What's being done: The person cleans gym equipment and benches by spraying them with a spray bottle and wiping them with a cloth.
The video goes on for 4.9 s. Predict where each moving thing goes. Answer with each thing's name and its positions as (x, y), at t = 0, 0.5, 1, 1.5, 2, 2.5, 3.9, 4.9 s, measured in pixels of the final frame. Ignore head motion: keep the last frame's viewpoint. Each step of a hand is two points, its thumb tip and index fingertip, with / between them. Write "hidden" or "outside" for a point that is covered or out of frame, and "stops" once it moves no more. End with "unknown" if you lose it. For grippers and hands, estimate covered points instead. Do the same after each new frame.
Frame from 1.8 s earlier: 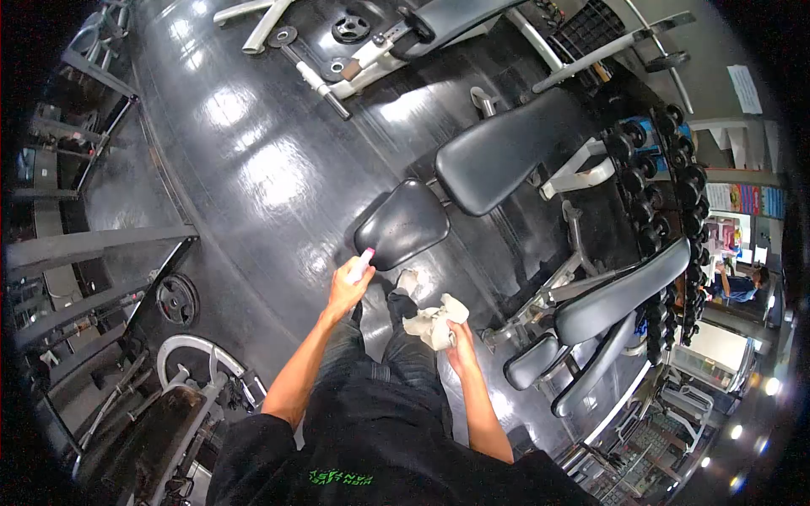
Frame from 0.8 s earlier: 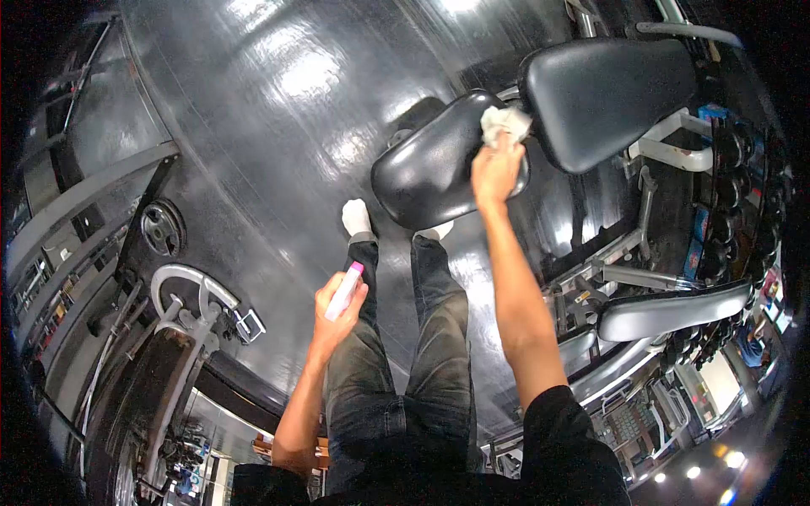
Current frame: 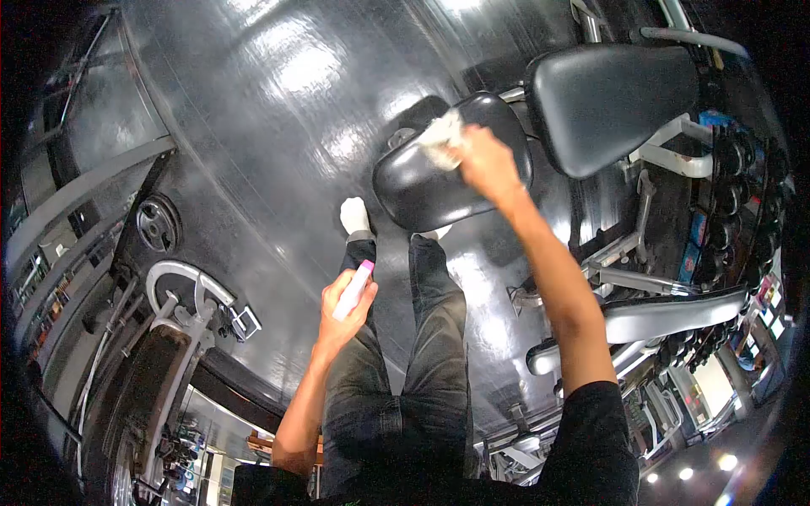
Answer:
white spray bottle with pink nozzle: (353, 291) (353, 295) (343, 298) (340, 301) (342, 301) (353, 297) (398, 294) (453, 263)
off-white cleaning cloth: (442, 138) (395, 160) (367, 184) (404, 132) (408, 207) (433, 198) (438, 221) (506, 95)
left hand: (373, 286)/(367, 287) (374, 288)/(367, 290) (364, 291)/(359, 292) (360, 296)/(354, 297) (363, 296)/(357, 297) (374, 293)/(369, 293) (418, 292)/(415, 291) (475, 255)/(470, 253)
right hand: (465, 155)/(448, 145) (401, 178)/(387, 177) (380, 211)/(371, 208) (418, 165)/(409, 154) (431, 226)/(427, 219) (438, 227)/(431, 219) (454, 245)/(450, 228) (499, 122)/(493, 112)

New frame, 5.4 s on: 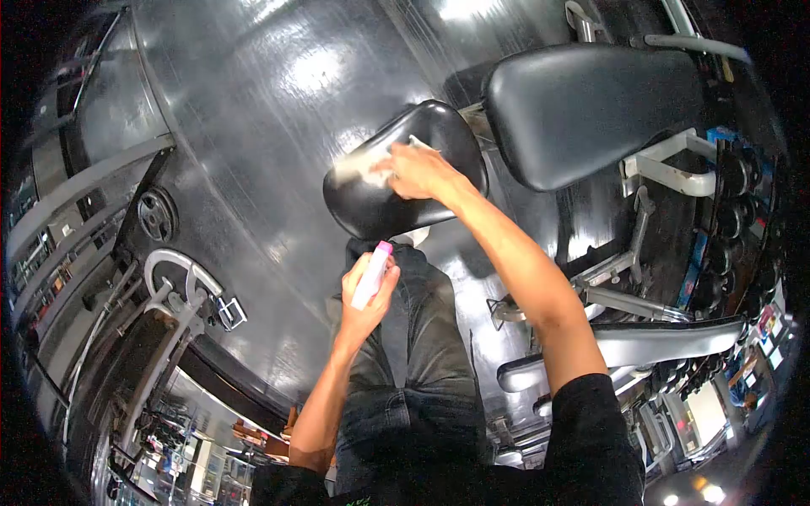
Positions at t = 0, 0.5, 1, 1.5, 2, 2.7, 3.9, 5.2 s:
white spray bottle with pink nozzle: (371, 276) (342, 286) (320, 281) (324, 284) (316, 282) (309, 267) (482, 176) (461, 201)
off-white cleaning cloth: (372, 164) (443, 126) (390, 138) (361, 125) (359, 123) (362, 174) (515, 254) (503, 63)
left hand: (395, 268)/(391, 266) (362, 280)/(359, 280) (339, 276)/(336, 275) (344, 280)/(339, 279) (335, 277)/(332, 276) (332, 267)/(328, 259) (503, 179)/(493, 183) (488, 202)/(476, 176)
right hand: (402, 168)/(388, 159) (439, 133)/(449, 103) (413, 182)/(388, 161) (373, 165)/(356, 144) (364, 165)/(348, 153) (371, 212)/(353, 201) (520, 251)/(522, 232) (522, 95)/(507, 80)

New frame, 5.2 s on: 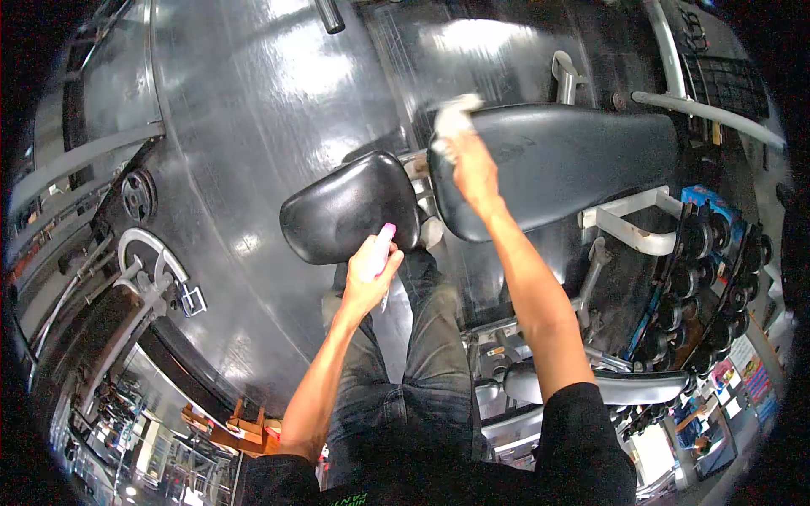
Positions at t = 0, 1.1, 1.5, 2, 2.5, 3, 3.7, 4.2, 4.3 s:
white spray bottle with pink nozzle: (378, 252) (369, 257) (365, 256) (369, 267) (388, 284) (386, 281) (404, 279) stops
off-white cleaning cloth: (453, 123) (443, 143) (454, 206) (439, 225) (489, 114) (505, 240) (531, 240) (429, 225) (496, 174)
left hand: (401, 255)/(395, 232) (389, 261)/(380, 231) (389, 258)/(382, 234) (390, 268)/(384, 243) (408, 284)/(402, 259) (409, 282)/(402, 257) (427, 279)/(422, 271) (425, 277)/(420, 266) (424, 278)/(419, 258)
right hand: (465, 155)/(454, 139) (457, 185)/(440, 168) (469, 221)/(450, 203) (447, 245)/(444, 233) (487, 148)/(482, 125) (509, 248)/(512, 234) (516, 256)/(520, 242) (437, 237)/(447, 213) (492, 206)/(502, 180)

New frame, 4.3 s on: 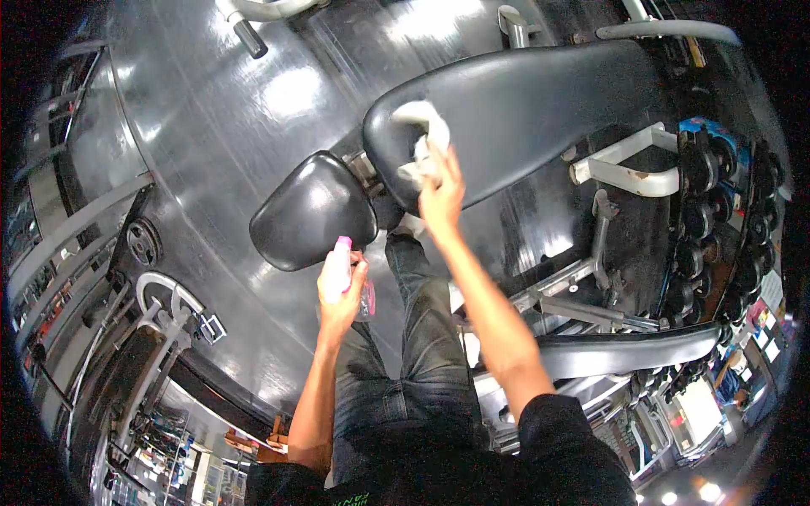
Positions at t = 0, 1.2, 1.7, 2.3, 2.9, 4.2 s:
white spray bottle with pink nozzle: (339, 268) (366, 260) (354, 255) (339, 257) (325, 267) (296, 212)
off-white cleaning cloth: (427, 142) (537, 141) (454, 196) (424, 146) (405, 110) (433, 57)
left hand: (364, 264)/(356, 246) (389, 260)/(382, 242) (378, 253)/(371, 244) (361, 257)/(351, 238) (344, 264)/(339, 257) (315, 203)/(309, 198)
right hand: (432, 177)/(434, 146) (524, 179)/(528, 164) (478, 201)/(472, 182) (460, 171)/(446, 160) (450, 126)/(429, 113) (416, 70)/(413, 63)

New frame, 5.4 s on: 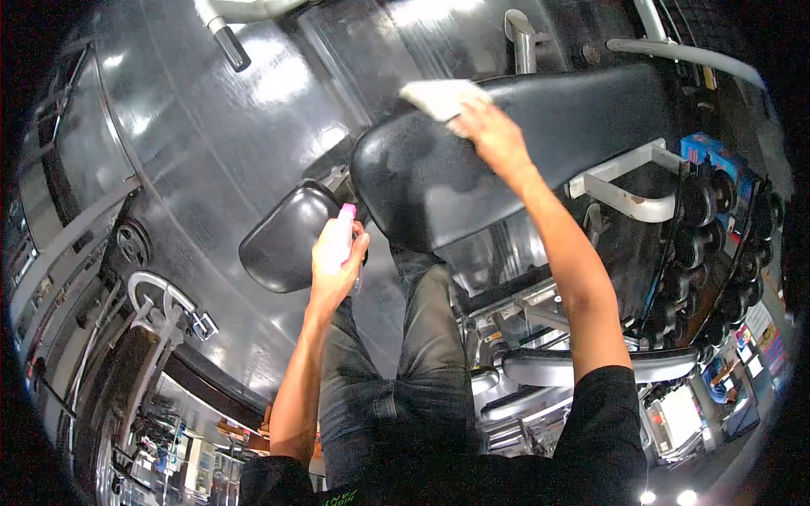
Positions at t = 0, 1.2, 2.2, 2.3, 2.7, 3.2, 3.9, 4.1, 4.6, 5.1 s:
white spray bottle with pink nozzle: (343, 237) (444, 256) (448, 261) (445, 265) (421, 279) (382, 297) (349, 310) (349, 315) (340, 316) (336, 321)
off-white cleaning cloth: (444, 99) (506, 152) (572, 150) (535, 159) (561, 168) (465, 213) (446, 186) (400, 223) (399, 209) (493, 212)
left hand: (366, 236)/(359, 220) (459, 256)/(455, 250) (467, 262)/(463, 255) (464, 265)/(460, 258) (440, 281)/(435, 273) (404, 296)/(398, 290) (370, 309)/(364, 306) (369, 313)/(364, 309) (359, 315)/(355, 305) (355, 319)/(351, 315)
right hand: (469, 134)/(458, 121) (519, 172)/(520, 153) (562, 157)/(576, 142) (535, 176)/(542, 154) (546, 184)/(554, 163) (472, 230)/(474, 210) (445, 199)/(448, 176) (402, 242)/(393, 222) (405, 231)/(400, 208) (481, 227)/(495, 210)

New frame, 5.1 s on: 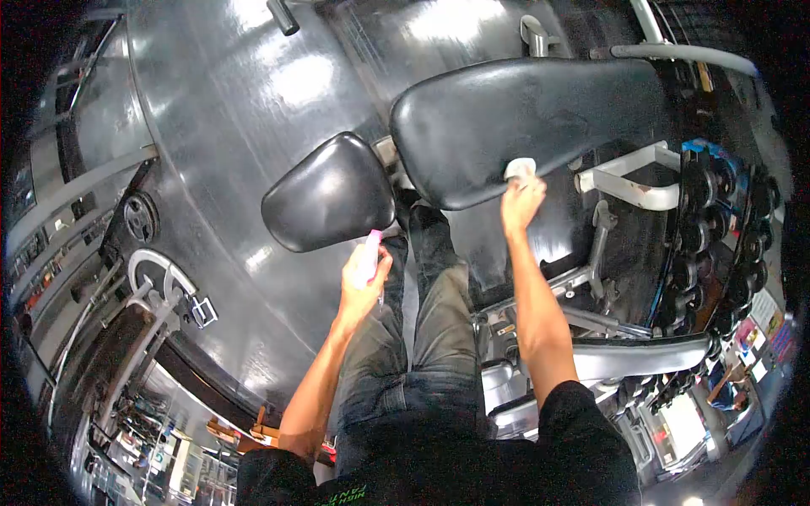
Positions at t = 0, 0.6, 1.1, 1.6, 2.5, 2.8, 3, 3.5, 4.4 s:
white spray bottle with pink nozzle: (368, 258) (388, 259) (395, 258) (397, 263) (461, 220) (497, 196) (511, 177) (495, 171) (476, 164)
off-white cleaning cloth: (520, 172) (514, 172) (459, 196) (416, 223) (593, 145) (486, 210) (520, 208) (522, 192) (572, 122)
left hand: (390, 257)/(386, 252) (409, 261)/(404, 255) (417, 259)/(413, 254) (419, 265)/(414, 257) (482, 226)/(475, 221) (515, 200)/(510, 196) (527, 181)/(523, 176) (513, 175)/(508, 170) (495, 166)/(490, 160)
right hand: (509, 187)/(522, 170) (505, 188)/(519, 174) (465, 202)/(466, 185) (416, 229)/(419, 214) (586, 152)/(592, 144) (493, 220)/(494, 202) (531, 219)/(534, 200) (520, 207)/(523, 184) (568, 143)/(569, 128)

